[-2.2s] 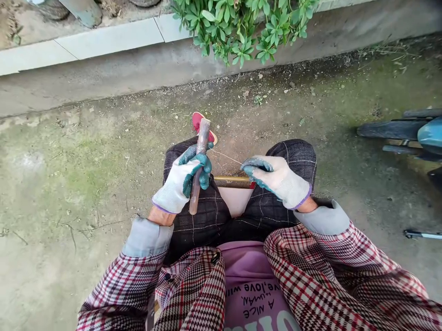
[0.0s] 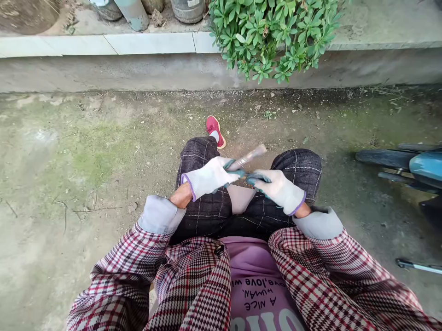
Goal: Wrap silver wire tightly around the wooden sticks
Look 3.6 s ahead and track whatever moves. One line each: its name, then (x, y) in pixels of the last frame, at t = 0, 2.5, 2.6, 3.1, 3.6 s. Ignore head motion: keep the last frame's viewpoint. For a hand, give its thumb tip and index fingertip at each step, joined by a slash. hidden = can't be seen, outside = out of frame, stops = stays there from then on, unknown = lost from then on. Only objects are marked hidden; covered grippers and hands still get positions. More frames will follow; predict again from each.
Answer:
wooden stick: (236, 165) (242, 188) (237, 179) (218, 179) (235, 172)
thin silver wire: (243, 169) (253, 188) (250, 177) (241, 180) (244, 171)
left hand: (240, 173)/(233, 174) (243, 189)/(242, 189) (240, 182)/(239, 182) (225, 179)/(226, 181) (234, 178)/(233, 178)
right hand: (252, 181)/(248, 184) (261, 177)/(258, 180) (255, 180)/(253, 183) (257, 183)/(252, 184) (251, 182)/(248, 185)

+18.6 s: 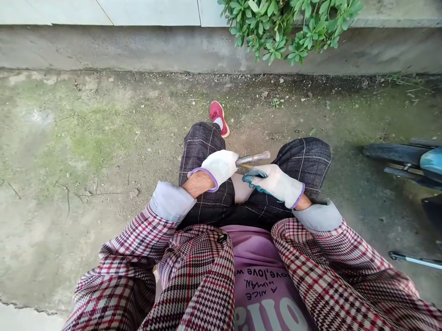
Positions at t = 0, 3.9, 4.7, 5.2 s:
wooden stick: (238, 162) hidden (246, 171) (240, 156)
thin silver wire: (247, 161) hidden (254, 170) (248, 152)

